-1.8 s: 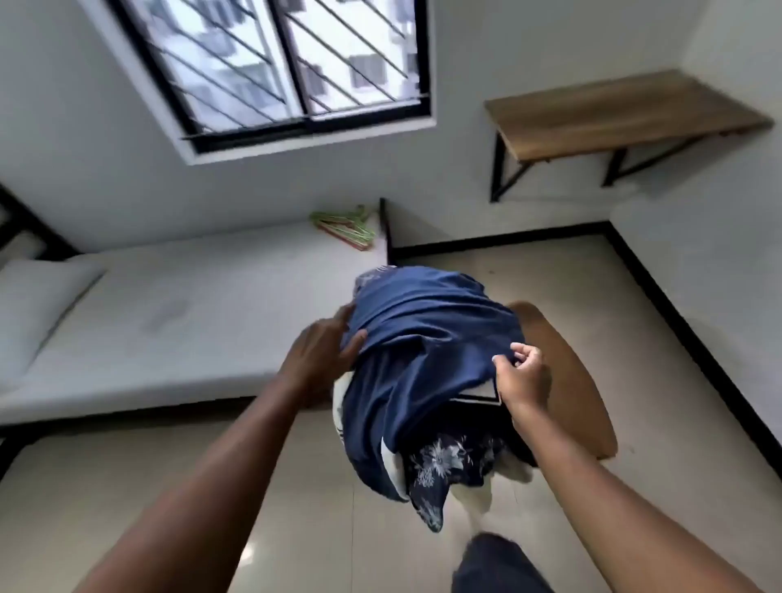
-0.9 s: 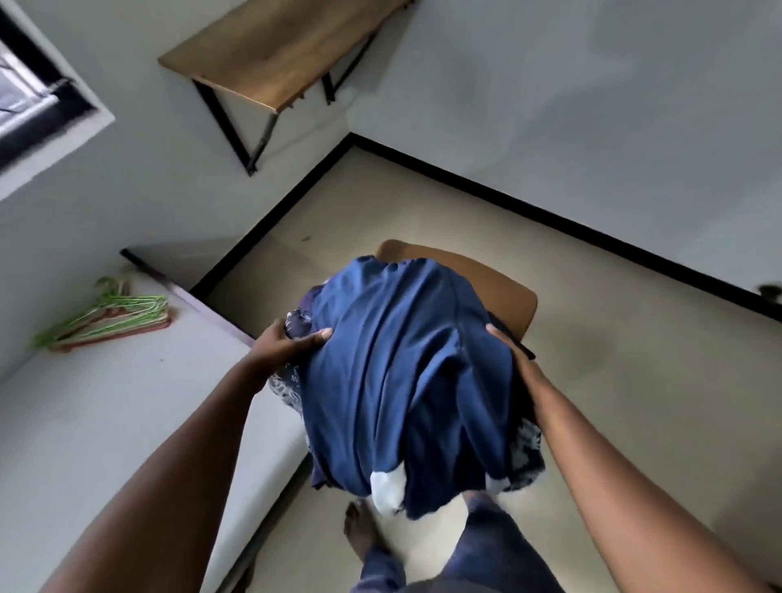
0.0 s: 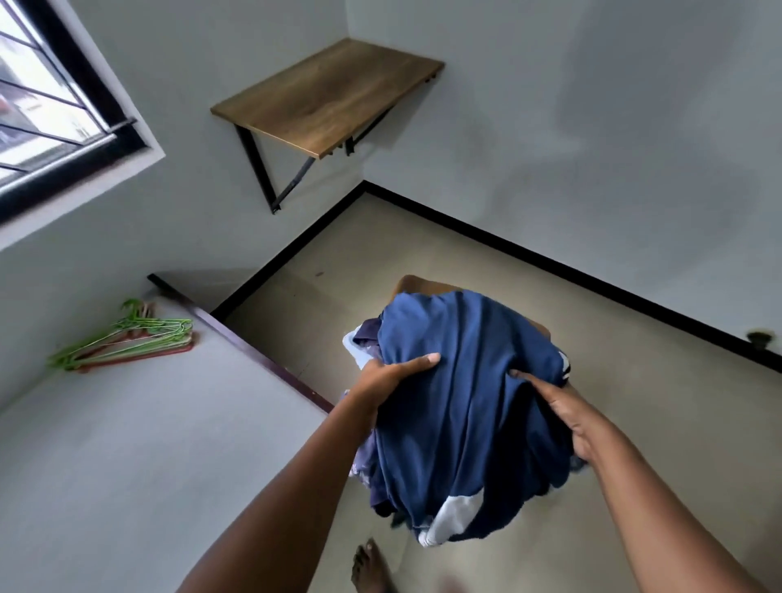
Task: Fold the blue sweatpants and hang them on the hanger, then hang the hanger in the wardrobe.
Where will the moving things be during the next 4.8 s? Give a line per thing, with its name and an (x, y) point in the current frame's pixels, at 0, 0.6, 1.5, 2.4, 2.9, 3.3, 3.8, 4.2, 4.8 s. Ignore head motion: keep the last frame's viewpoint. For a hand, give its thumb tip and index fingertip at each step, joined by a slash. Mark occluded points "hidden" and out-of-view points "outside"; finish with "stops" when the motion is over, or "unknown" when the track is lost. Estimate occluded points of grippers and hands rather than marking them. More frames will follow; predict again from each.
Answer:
blue Adidas sweatpants: (464, 397) (475, 394) (115, 464) (173, 454) (168, 457) stops
pile of mixed clothes: (440, 428) (447, 423) (137, 481) (241, 415) (245, 406) (157, 495) stops
left hand: (444, 361)/(413, 358) (448, 350)/(420, 333) outside (111, 475)/(98, 469) (109, 491)/(140, 434) (58, 505)/(69, 459) outside outside outside
right hand: (506, 372)/(512, 371) (547, 354)/(538, 351) (142, 399)/(144, 388) (184, 446)/(210, 431) (188, 458)/(191, 425) (155, 455)/(168, 424) outside outside (8, 531)/(26, 490)

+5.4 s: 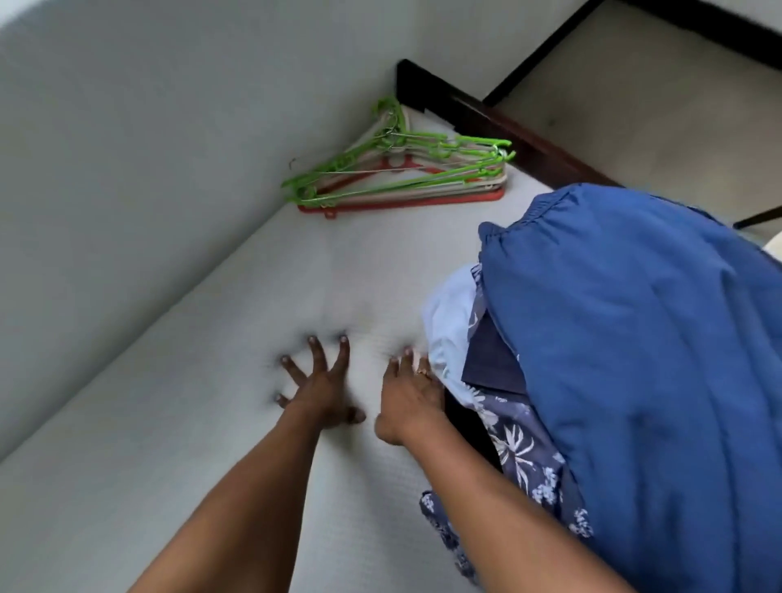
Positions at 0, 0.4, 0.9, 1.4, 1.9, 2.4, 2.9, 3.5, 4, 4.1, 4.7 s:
blue Adidas sweatpants: (648, 379) (719, 387) outside hidden hidden hidden hidden hidden hidden hidden hidden
left hand: (364, 419)/(346, 339) (368, 414)/(350, 335) (346, 497)/(320, 384) unknown
right hand: (381, 414)/(397, 359) (521, 273)/(554, 258) (494, 590)/(500, 537) unknown

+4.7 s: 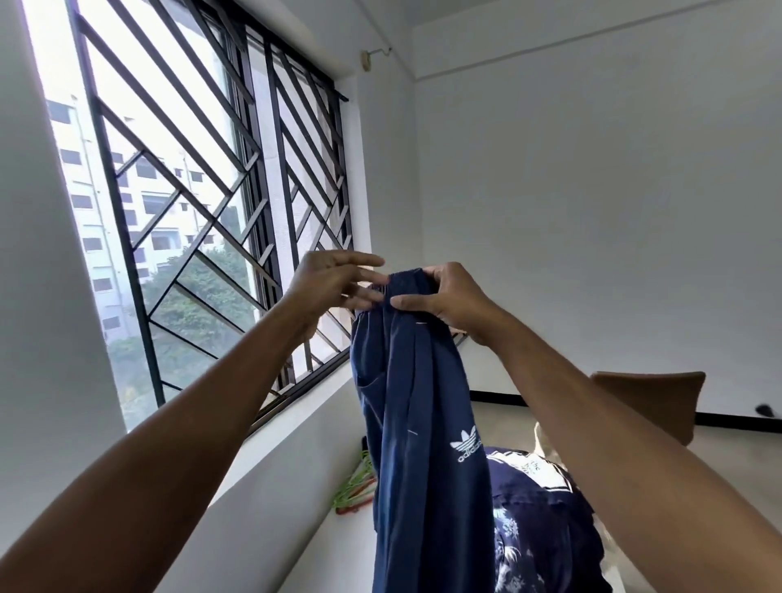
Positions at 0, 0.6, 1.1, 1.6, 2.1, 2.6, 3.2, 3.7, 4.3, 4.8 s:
blue Adidas sweatpants: (425, 440) (385, 441) (388, 450) (373, 459) (388, 481) (375, 503) (396, 579) outside outside outside
left hand: (361, 277)/(377, 264) (360, 310)/(358, 296) (350, 322)/(350, 299) (348, 318)/(341, 292) (339, 467)/(342, 496) (298, 538)/(296, 514) outside outside outside outside
right hand: (393, 303)/(399, 290) (409, 279)/(404, 282) (402, 285)/(393, 289) (390, 310)/(387, 304) (370, 317)/(371, 318) (400, 319)/(403, 322) (393, 456)/(387, 454) outside outside outside

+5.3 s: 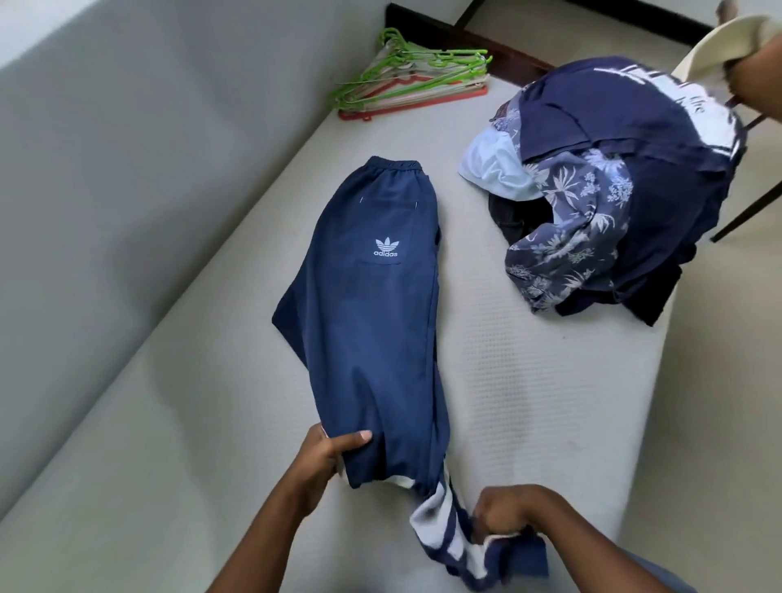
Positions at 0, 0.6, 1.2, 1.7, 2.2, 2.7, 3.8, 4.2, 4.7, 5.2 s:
blue Adidas sweatpants: (376, 348) (393, 359) (387, 364) (405, 367) (394, 373) (386, 418) (385, 430) (374, 419) (382, 433) (388, 445)
left hand: (376, 439)/(363, 417) (355, 402)/(364, 398) (379, 423)/(399, 419) (443, 561)/(438, 521) (428, 533)/(422, 534) (344, 583)/(345, 587) (319, 454)/(315, 453) (296, 424)/(291, 423) (347, 533)/(325, 521) (389, 589)/outside
right hand: (484, 538)/(488, 543) (463, 374)/(462, 389) (443, 509)/(433, 511) (472, 499)/(465, 486) (437, 531)/(437, 516) (438, 575)/(445, 573) (385, 494)/(387, 503) (396, 462)/(378, 454) (381, 592)/(385, 557) (440, 562)/(418, 573)

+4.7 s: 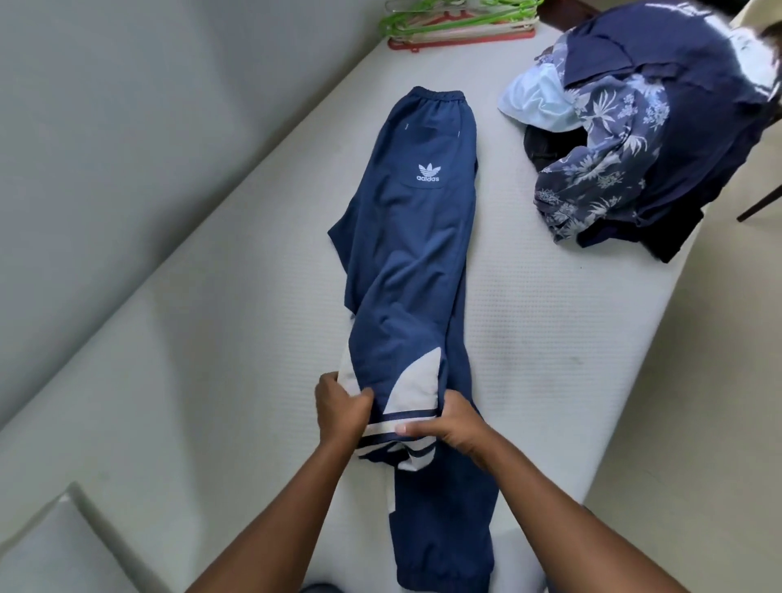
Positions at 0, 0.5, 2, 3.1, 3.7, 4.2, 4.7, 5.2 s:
blue Adidas sweatpants: (409, 312) (416, 313) (413, 283) (410, 313) (412, 321) (413, 320) (414, 320) (420, 309)
left hand: (371, 393)/(351, 385) (409, 419)/(425, 465) (322, 228)/(323, 234) (386, 479)/(383, 465) (402, 531)/(401, 508) (392, 517)/(365, 536) (353, 294)/(337, 267) (358, 271)/(331, 246)
right hand: (400, 427)/(404, 409) (453, 410)/(431, 425) (485, 263)/(483, 275) (439, 462)/(454, 457) (409, 529)/(415, 498) (455, 484)/(471, 505) (457, 350)/(464, 359) (472, 357)/(478, 370)

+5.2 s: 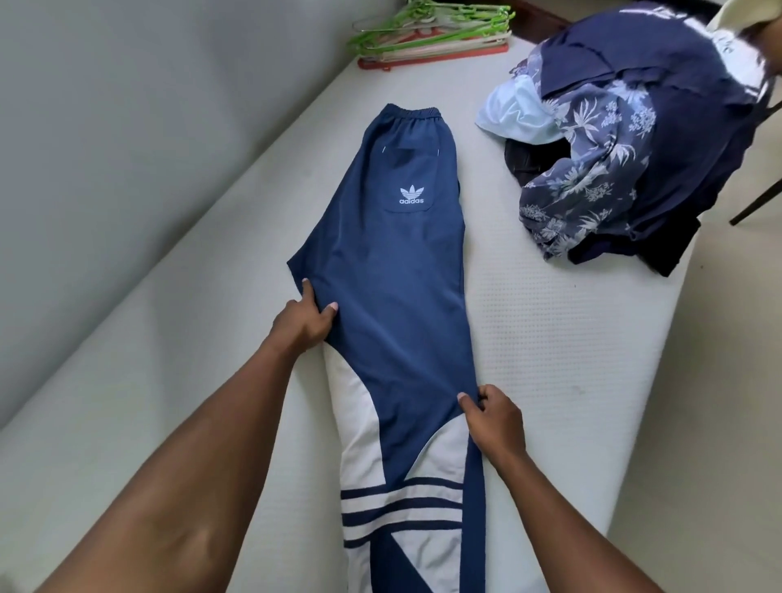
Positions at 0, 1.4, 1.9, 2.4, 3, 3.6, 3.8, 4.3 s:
blue Adidas sweatpants: (403, 342) (400, 355) (400, 343) (394, 284) (389, 245) (383, 261) (381, 261) (394, 289)
left hand: (332, 303)/(303, 277) (375, 585)/(392, 585) (330, 364)/(339, 369) (345, 335)/(264, 272) (352, 323)/(260, 278) (351, 327)/(262, 278) (351, 327)/(262, 276) (348, 333)/(270, 275)
right hand: (463, 394)/(471, 408) (459, 545)/(467, 554) (446, 399)/(427, 385) (444, 205)/(432, 197) (398, 116)/(406, 94) (394, 200)/(398, 199) (401, 203)/(401, 193) (473, 276)/(484, 267)

